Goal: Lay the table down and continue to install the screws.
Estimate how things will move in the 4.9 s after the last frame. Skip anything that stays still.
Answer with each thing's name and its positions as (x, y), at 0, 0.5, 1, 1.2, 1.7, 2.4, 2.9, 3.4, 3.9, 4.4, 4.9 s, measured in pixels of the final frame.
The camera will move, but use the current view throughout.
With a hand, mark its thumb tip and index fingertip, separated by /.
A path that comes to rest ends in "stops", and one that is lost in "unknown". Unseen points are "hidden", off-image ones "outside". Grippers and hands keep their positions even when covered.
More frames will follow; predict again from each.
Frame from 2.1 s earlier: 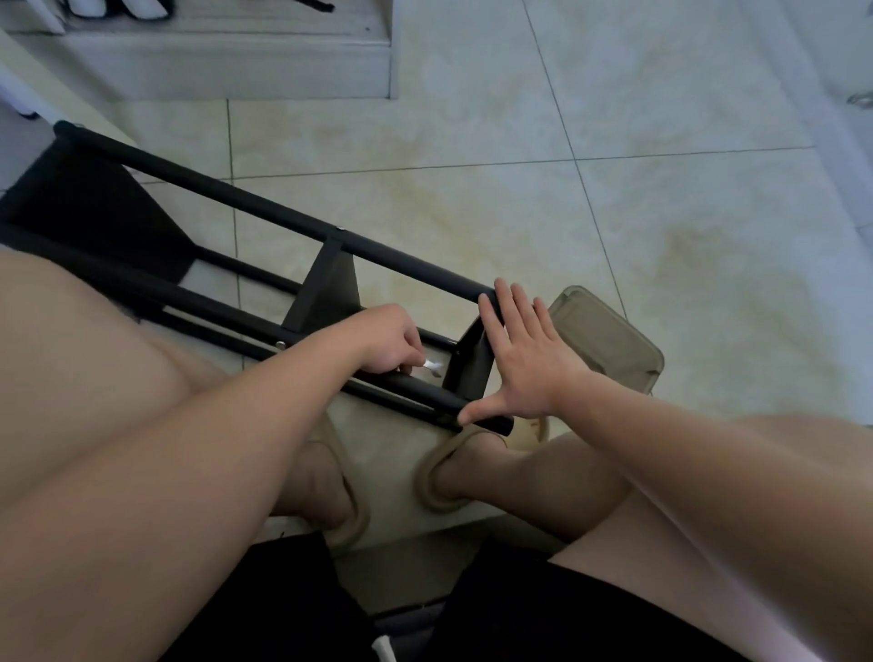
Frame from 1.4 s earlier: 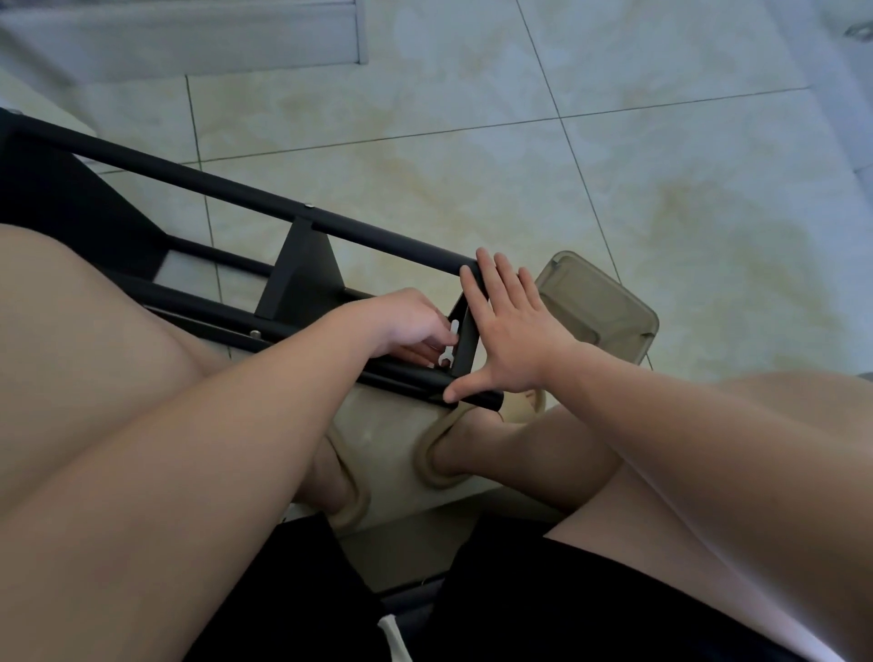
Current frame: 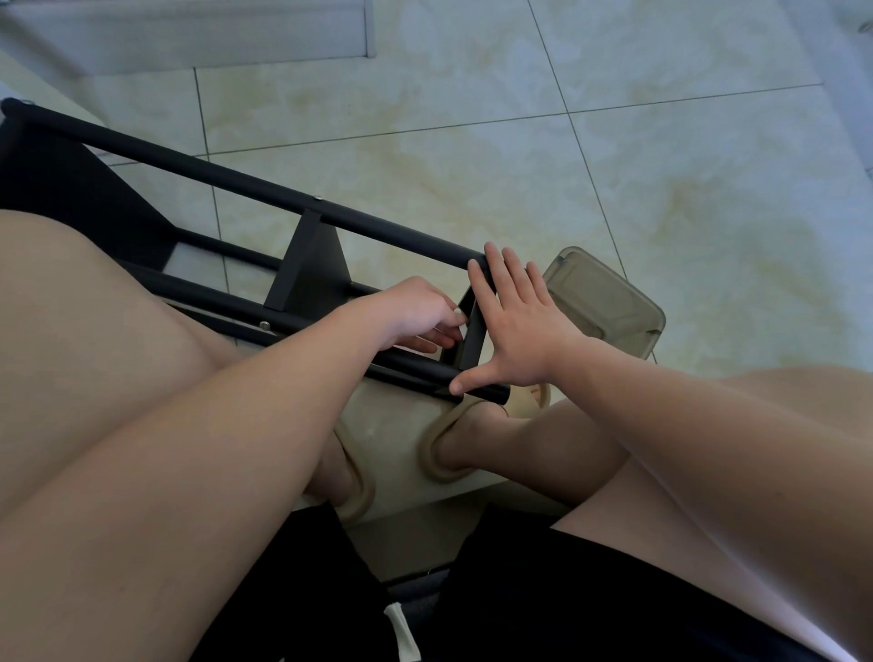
small silver wrench: (461, 328) (458, 326) (458, 324) (459, 323) (458, 335) (452, 348) (445, 347) (461, 321) (460, 316) (459, 324) (459, 323)
left hand: (461, 316)/(463, 321) (459, 320)/(461, 331) (460, 322)/(463, 332) (462, 319)/(463, 329) (450, 323)/(456, 333) (438, 346)/(443, 356) (439, 344)/(446, 341) (463, 324)/(461, 329) (461, 316)/(463, 318) (461, 323)/(458, 327) (460, 319)/(458, 329)

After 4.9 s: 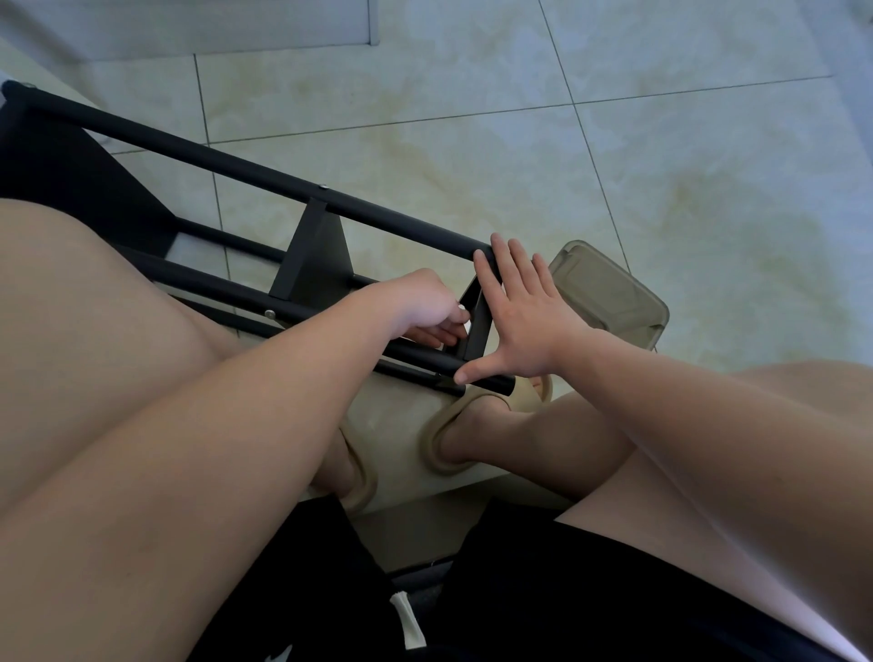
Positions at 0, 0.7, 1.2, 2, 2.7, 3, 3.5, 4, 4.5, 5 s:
small silver wrench: (464, 317) (460, 331) (458, 336) (441, 341) (464, 310) (464, 311) (463, 314) (463, 320) (463, 327) (458, 335)
left hand: (464, 313)/(462, 323) (450, 321)/(457, 333) (449, 332)/(455, 342) (442, 333)/(449, 336) (466, 315)/(470, 319) (462, 312)/(470, 322) (463, 314)/(466, 326) (464, 314)/(464, 325) (460, 314)/(464, 328) (448, 322)/(454, 334)

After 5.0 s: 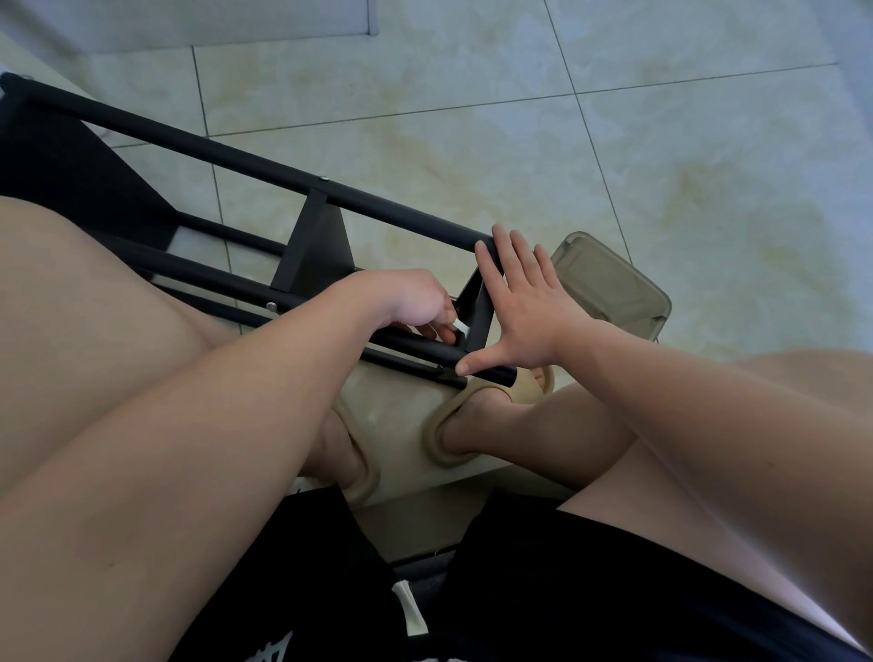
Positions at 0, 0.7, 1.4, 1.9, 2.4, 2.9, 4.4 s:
black three-tier side table: (304, 247) (305, 247) (304, 244) (287, 220) (319, 88) (356, 106) (351, 143)
small silver wrench: (460, 326) (458, 336) (437, 213) (420, 174) (408, 86) (425, 149) (456, 225)
left hand: (450, 313)/(456, 326) (450, 335)/(454, 339) (408, 212)/(404, 224) (394, 200)/(392, 207) (393, 75)/(392, 79) (407, 145)/(405, 144) (452, 223)/(449, 217)
right hand: (451, 367)/(483, 239) (453, 366)/(483, 239) (486, 276)/(501, 225) (477, 256)/(488, 224) (479, 165)/(497, 119) (490, 232)/(499, 192) (454, 250)/(471, 176)

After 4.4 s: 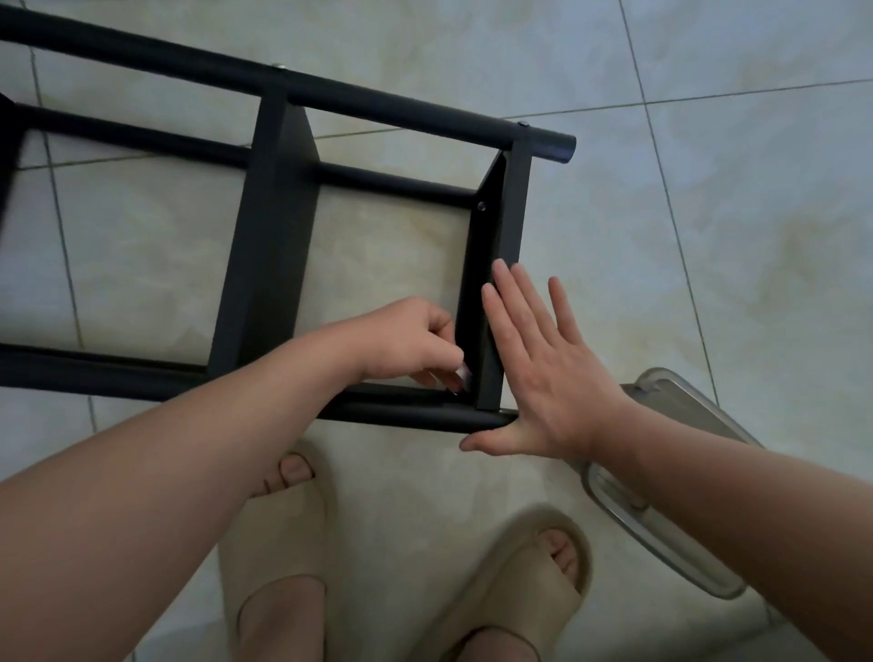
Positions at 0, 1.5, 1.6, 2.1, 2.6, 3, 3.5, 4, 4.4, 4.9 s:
small silver wrench: (461, 371) (465, 345) (464, 345) (462, 351) (460, 367) (458, 380) (454, 374) (466, 359) (462, 332) (463, 336)
left hand: (454, 363)/(449, 358) (472, 350)/(471, 355) (471, 349)/(472, 354) (463, 343)/(466, 356) (448, 360)/(455, 373) (448, 384)/(446, 395) (447, 383)/(450, 372) (464, 348)/(469, 354) (473, 334)/(468, 339) (473, 341)/(470, 342)

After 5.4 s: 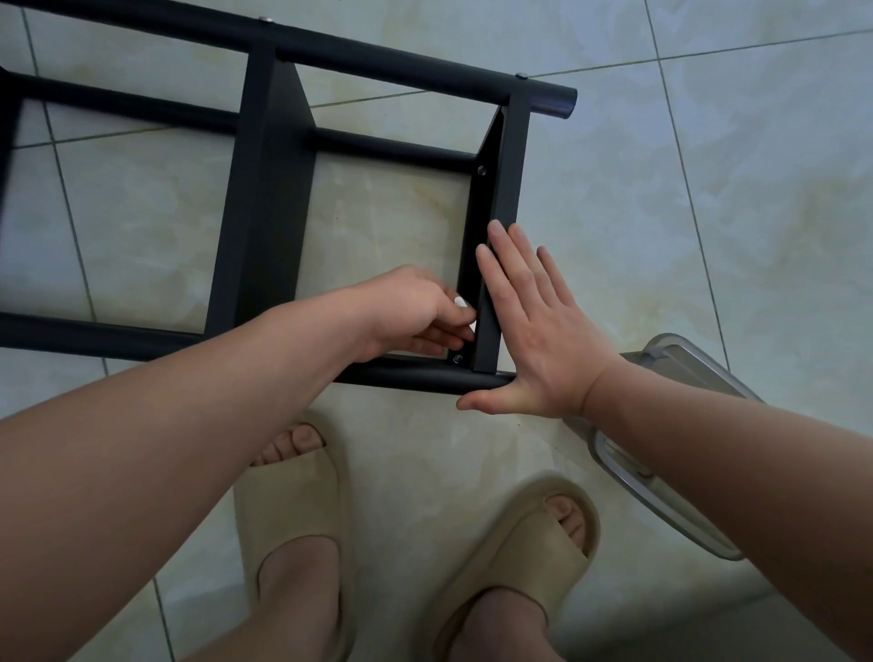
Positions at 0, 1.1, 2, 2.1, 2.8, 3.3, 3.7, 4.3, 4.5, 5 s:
small silver wrench: (465, 310) (461, 334) (450, 338) (451, 345) (459, 301) (461, 297) (458, 300) (453, 314) (453, 317) (450, 328)
left hand: (476, 314)/(473, 319) (449, 331)/(452, 338) (444, 338)/(452, 332) (452, 332)/(462, 330) (466, 307)/(467, 302) (466, 298)/(469, 300) (464, 303)/(466, 305) (456, 304)/(456, 315) (452, 306)/(456, 316) (440, 320)/(445, 332)

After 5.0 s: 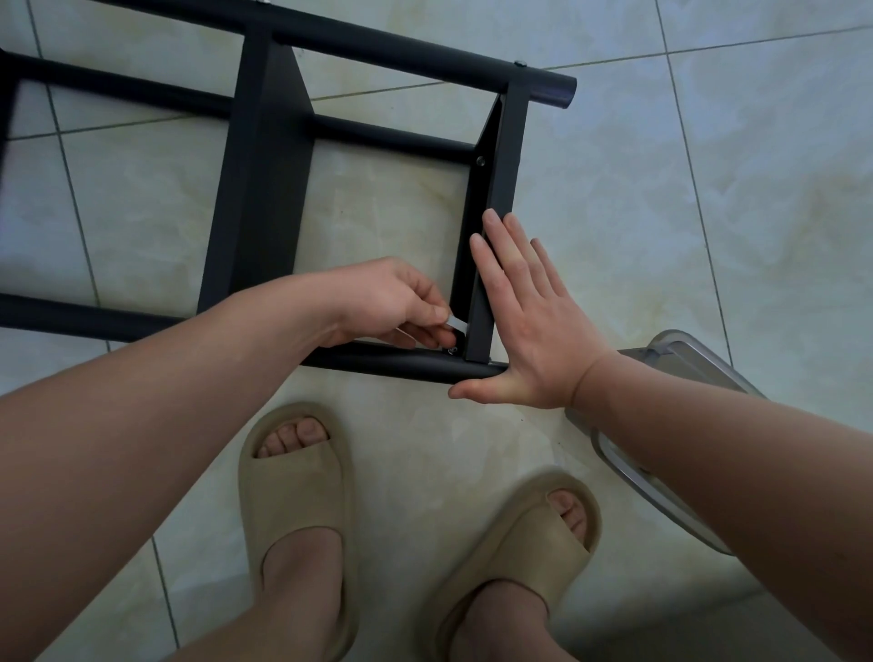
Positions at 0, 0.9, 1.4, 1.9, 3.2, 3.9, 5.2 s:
black three-tier side table: (258, 177) (252, 171) (249, 197) (214, 241) (78, 651) (72, 653) outside
small silver wrench: (456, 322) (427, 322) (457, 7) (432, 25) (386, 651) outside outside
left hand: (446, 314)/(450, 327) (415, 320)/(417, 330) (421, 8)/(420, 7) (376, 32)/(382, 24) (330, 661)/(343, 631) (460, 661)/outside (504, 649)/outside
right hand: (441, 377)/(480, 234) (443, 397)/(472, 233) (501, 168)/(531, 41) (496, 247)/(569, 134) outside/(592, 574) outside/(549, 550) outside/(547, 558)

